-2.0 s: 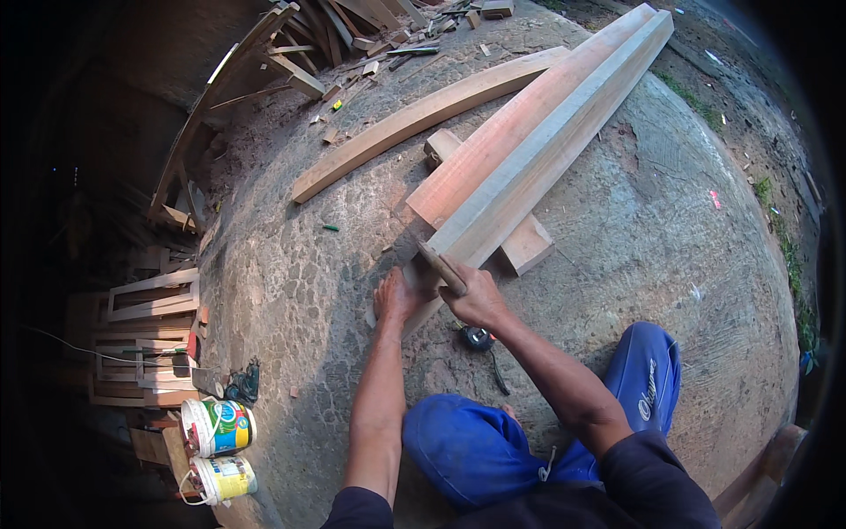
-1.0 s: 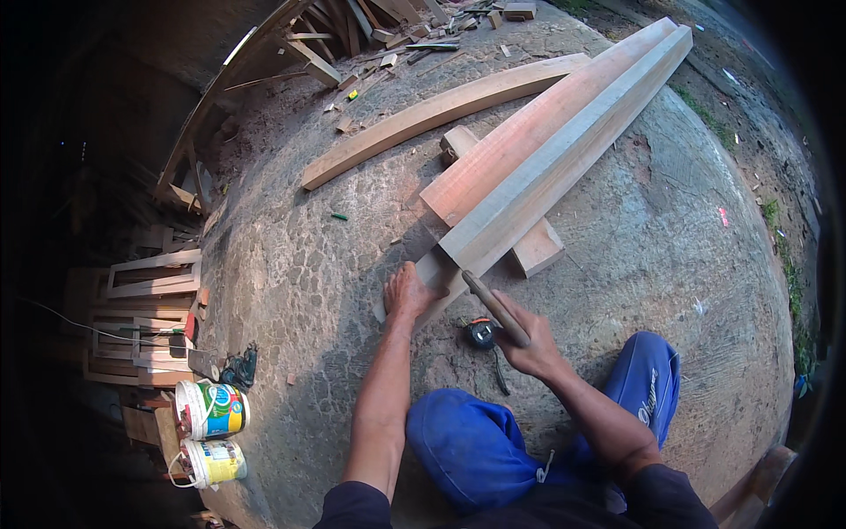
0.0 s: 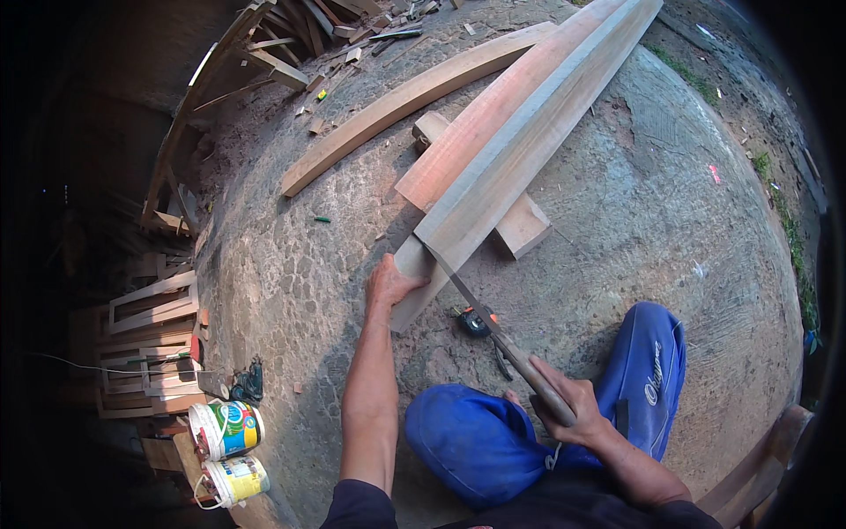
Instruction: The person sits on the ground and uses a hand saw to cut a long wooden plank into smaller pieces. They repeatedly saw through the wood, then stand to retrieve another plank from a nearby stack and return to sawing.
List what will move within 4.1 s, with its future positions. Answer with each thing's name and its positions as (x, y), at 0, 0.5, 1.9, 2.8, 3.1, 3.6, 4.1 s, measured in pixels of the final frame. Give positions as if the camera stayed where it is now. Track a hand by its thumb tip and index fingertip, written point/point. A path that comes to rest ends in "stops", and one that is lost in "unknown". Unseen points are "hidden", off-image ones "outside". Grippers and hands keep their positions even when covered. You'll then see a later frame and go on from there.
hand saw with wooden handle: (497, 336) (517, 350) (468, 293) (421, 248) (541, 368) (538, 357) (435, 250)
long grey wooden beam: (522, 145) (516, 149) (528, 142) (542, 134) (530, 142) (530, 130) (539, 133)
right hand: (533, 399)/(532, 351) (555, 417)/(558, 371) (502, 363)/(501, 316) (441, 286)/(436, 250) (582, 438)/(583, 398) (575, 427)/(574, 381) (460, 294)/(458, 256)

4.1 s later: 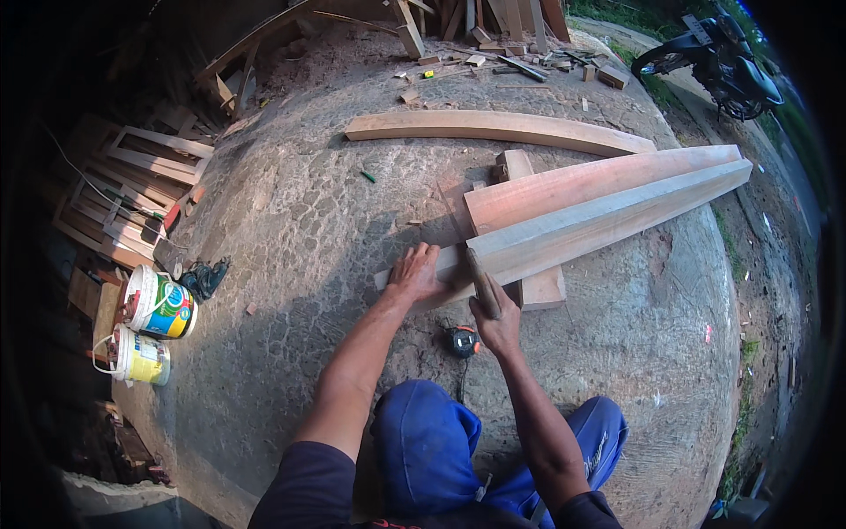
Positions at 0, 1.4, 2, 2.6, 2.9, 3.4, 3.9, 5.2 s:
hand saw with wooden handle: (473, 262) (487, 326) (503, 382) (516, 409) (473, 266) (471, 258) (471, 261) (477, 269)
right hand: (473, 309)/(488, 277) (484, 389)/(505, 349) (502, 463)/(526, 425) (521, 487)/(541, 449) (474, 317)/(486, 283) (477, 309)/(487, 278) (480, 313)/(488, 279) (478, 318)/(493, 288)

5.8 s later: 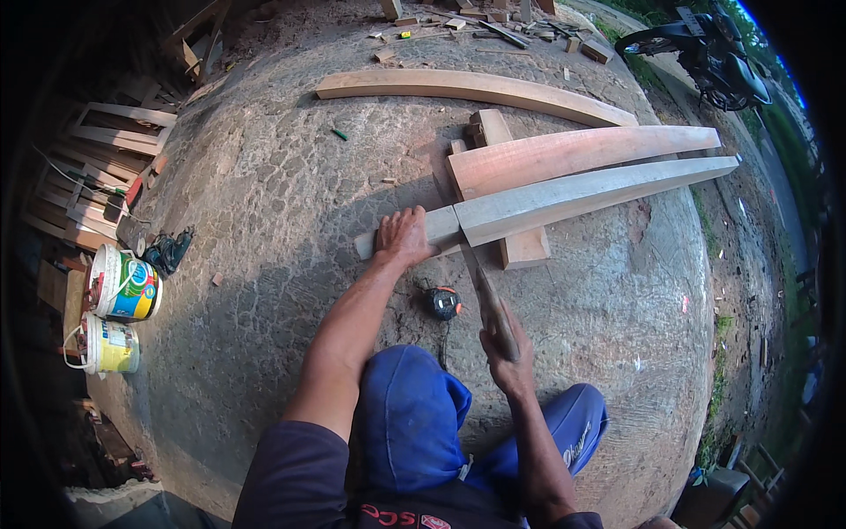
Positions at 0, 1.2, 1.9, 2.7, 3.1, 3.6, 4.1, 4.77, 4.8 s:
hand saw with wooden handle: (476, 275) (498, 348) (475, 289) (462, 245) (481, 300) (477, 272) (471, 252) (506, 368) (505, 366)
right hand: (482, 337)/(502, 301) (507, 428)/(526, 390) (482, 352)/(497, 313) (462, 294)/(474, 259) (484, 363)/(499, 325) (481, 337)/(496, 299) (474, 306)/(488, 268) (503, 413)/(520, 374) (510, 436)/(528, 398)

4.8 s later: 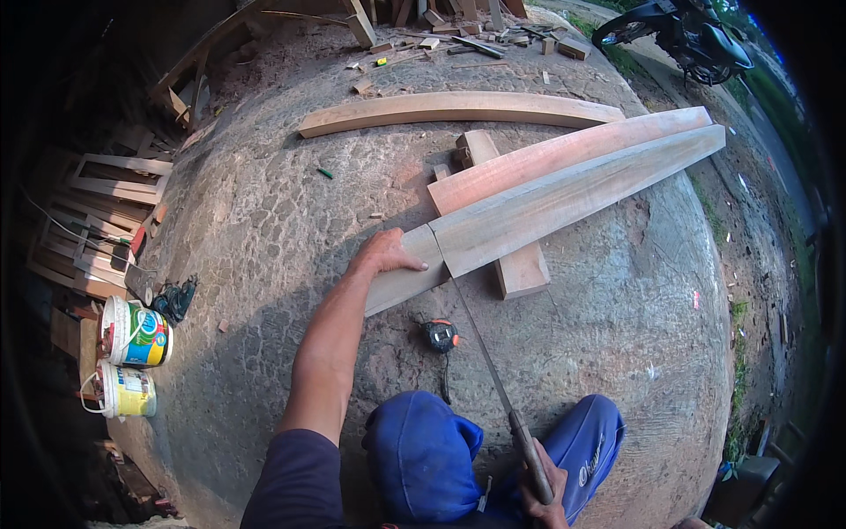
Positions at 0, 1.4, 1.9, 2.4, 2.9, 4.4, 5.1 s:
hand saw with wooden handle: (504, 397) (448, 272) (450, 267) (448, 260) (449, 261) (468, 301) (467, 296)
right hand: (514, 466)/(529, 427) (456, 329)/(468, 288) (463, 326)/(470, 290) (455, 312)/(463, 274) (463, 315)/(469, 278) (487, 367)/(493, 329) (479, 359)/(488, 319)

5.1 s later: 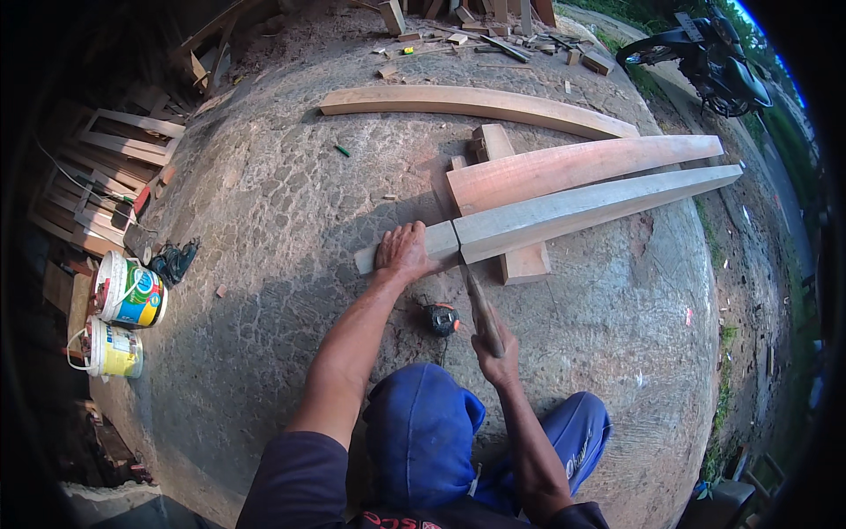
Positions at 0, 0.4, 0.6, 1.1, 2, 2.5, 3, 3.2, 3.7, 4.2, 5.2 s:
hand saw with wooden handle: (473, 283) (474, 291) (479, 312) (483, 356) (627, 315) (589, 318) (561, 329) (563, 327) (568, 330) (568, 330) hidden
short grey wood offcut: hidden hidden (407, 249) (403, 260) (490, 13) (525, 46) stops
left hand: (436, 266)/(419, 234) (438, 266)/(419, 233) (433, 264)/(415, 232) (412, 280)/(385, 249) (510, 46)/outside (466, 353)/(479, 321) (431, 430)/(428, 397) (417, 442)/(412, 414) (426, 446)/(407, 424) (417, 495)/(410, 463) (801, 373)/(785, 374)
right hand: (478, 346)/(491, 308) (485, 351)/(496, 317) (489, 385)/(503, 347) (507, 455)/(527, 418) (576, 412)/(624, 396) (520, 381)/(526, 356) (494, 397)/(499, 366) (489, 401)/(493, 369) (522, 438)/(542, 413) outside unknown

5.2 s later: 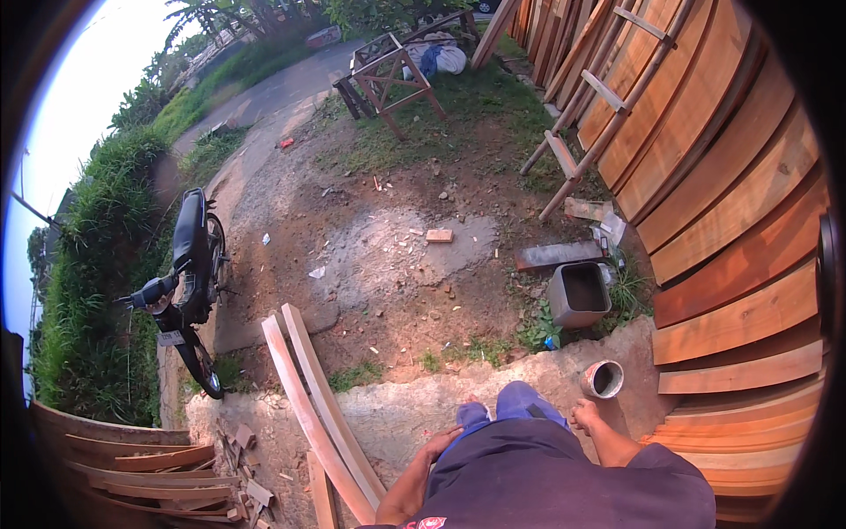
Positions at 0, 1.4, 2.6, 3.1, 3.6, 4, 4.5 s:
pair of long pale planks: (494, 29) (494, 29) (494, 29) (494, 29) outside outside outside
left hand: (461, 431)/(462, 427) (425, 125)/(424, 129) (453, 55)/(453, 58) (470, 63)/(470, 69) (460, 63)/(459, 68) (466, 31)/(458, 34) outside
right hand: (573, 410)/(576, 400) (554, 216)/(553, 219) (512, 37)/(519, 45) outside outside outside outside

